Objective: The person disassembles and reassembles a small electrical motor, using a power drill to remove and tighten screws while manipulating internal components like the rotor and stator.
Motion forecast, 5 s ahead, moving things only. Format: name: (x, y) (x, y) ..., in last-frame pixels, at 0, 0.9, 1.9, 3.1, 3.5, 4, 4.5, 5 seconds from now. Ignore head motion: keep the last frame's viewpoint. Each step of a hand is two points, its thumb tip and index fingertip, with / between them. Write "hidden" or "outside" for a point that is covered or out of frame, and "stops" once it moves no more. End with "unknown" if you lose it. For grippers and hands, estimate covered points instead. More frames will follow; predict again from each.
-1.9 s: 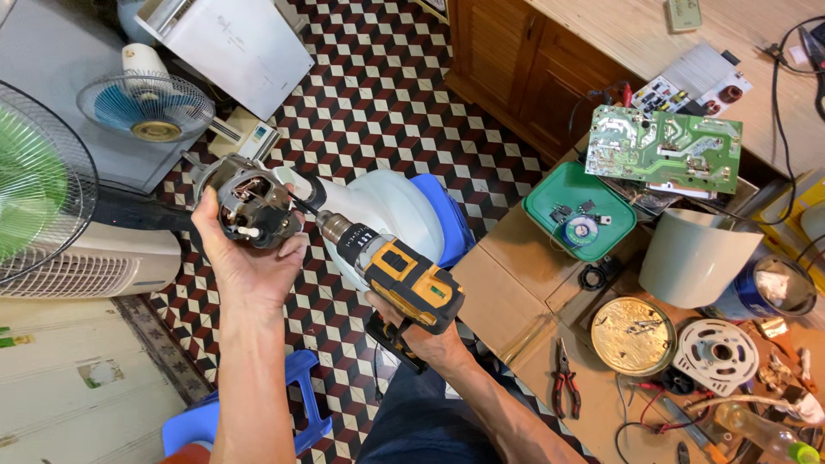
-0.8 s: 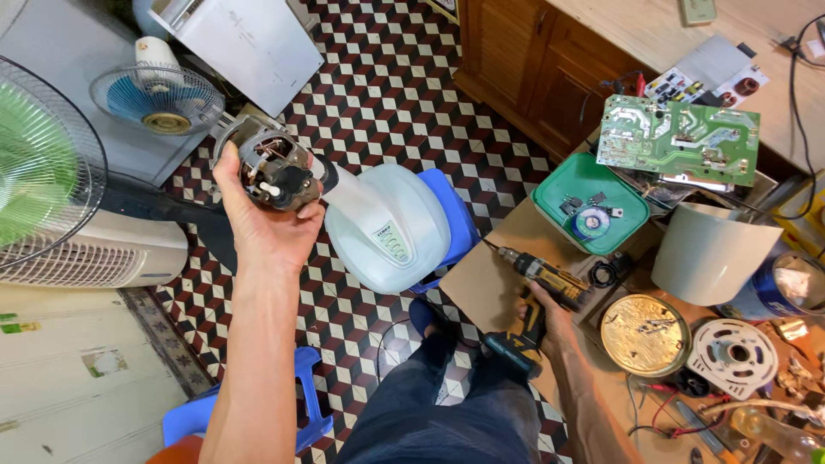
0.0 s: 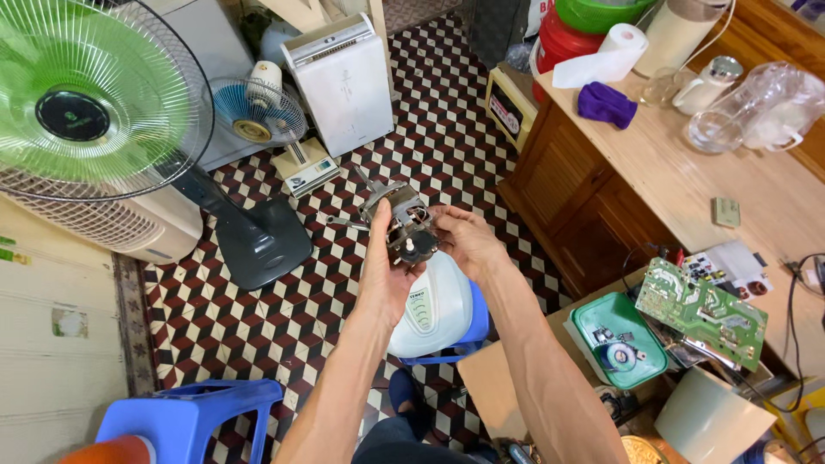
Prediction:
fan motor body (stator with copper windings): (401, 217) (413, 218) (422, 194) (463, 213) (442, 196) (448, 188) (448, 186) (443, 182)
motor rear end cover with black gearbox: (412, 241) (427, 237) (443, 212) (468, 223) (470, 218) (468, 204) stops
left hand: (378, 208)/(408, 218) (402, 222)/(407, 216) (385, 267)/(401, 267) (436, 239)/(421, 207) (395, 231)/(386, 160) (418, 225)/(466, 165) (420, 221)/(461, 166) (416, 220)/(457, 163)
right hand: (433, 215)/(427, 211) (641, 440)/(640, 436) (418, 234)/(464, 170) (443, 249)/(491, 181) (438, 243)/(492, 180) (438, 233)/(482, 177) (440, 235)/(491, 181) (442, 240)/(496, 183)

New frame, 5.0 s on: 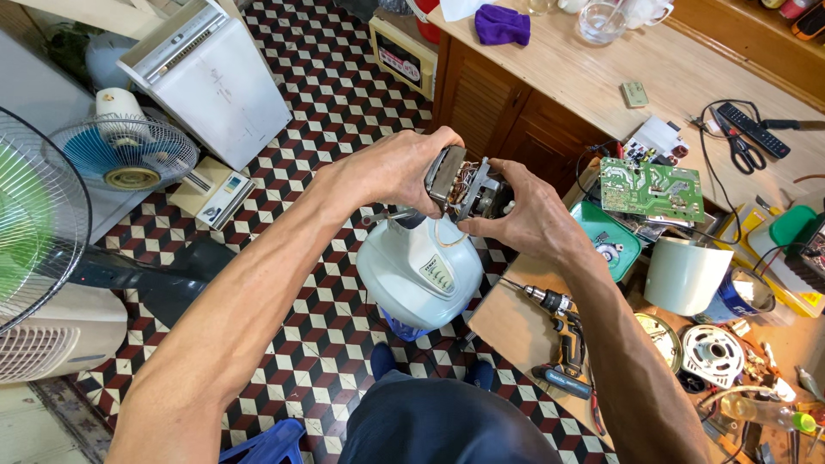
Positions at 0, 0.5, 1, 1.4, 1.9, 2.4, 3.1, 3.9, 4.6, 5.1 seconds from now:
fan motor body (stator with copper windings): (446, 177) (446, 175) (443, 176) (446, 174) (451, 179) (450, 175) (452, 186) (457, 190) stops
motor rear end cover with black gearbox: (485, 192) (487, 194) (484, 194) (492, 198) (478, 234) (467, 247) (482, 248) stops
metal rotor with shaft: hidden hidden hidden hidden (472, 178) (467, 183) (468, 197) (469, 204) stops
left hand: (430, 222)/(455, 153) (431, 223)/(456, 150) (442, 218)/(460, 153) (447, 219)/(463, 150) (450, 222)/(468, 153) (445, 223)/(475, 158) (442, 236)/(477, 170) (452, 233)/(480, 172) (448, 237)/(475, 175) (445, 231)/(479, 166)
right hand: (463, 235)/(494, 164) (465, 237)/(495, 161) (467, 235)/(498, 162) (472, 235)/(514, 166) (444, 247)/(505, 215) (439, 274)/(480, 238) (471, 214)/(472, 202) (486, 219)/(475, 232) (490, 220)/(480, 232) (496, 222)/(484, 241)

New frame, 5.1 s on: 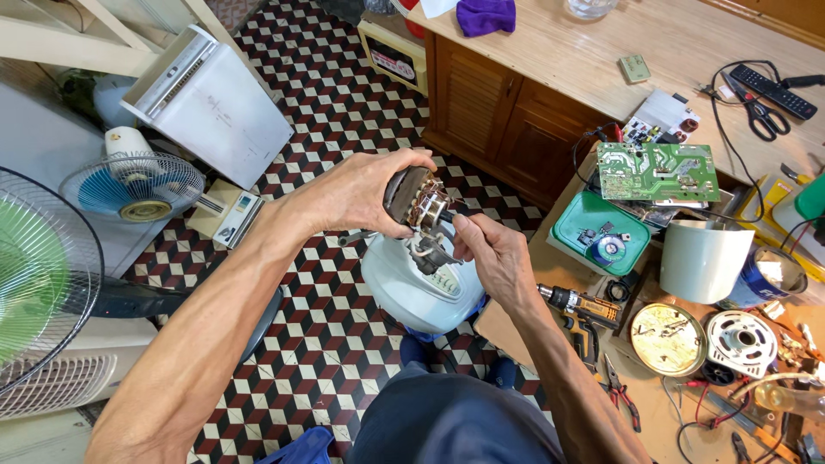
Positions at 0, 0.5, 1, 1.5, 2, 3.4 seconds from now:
metal rotor with shaft: (433, 210) (439, 212) (440, 214) (446, 216) (455, 219) (495, 209)
right hand: (459, 220)/(453, 241) (427, 234)/(450, 198) (435, 236)/(450, 199) (441, 236)/(455, 206) (451, 242)/(467, 208) (505, 211)/(490, 211)

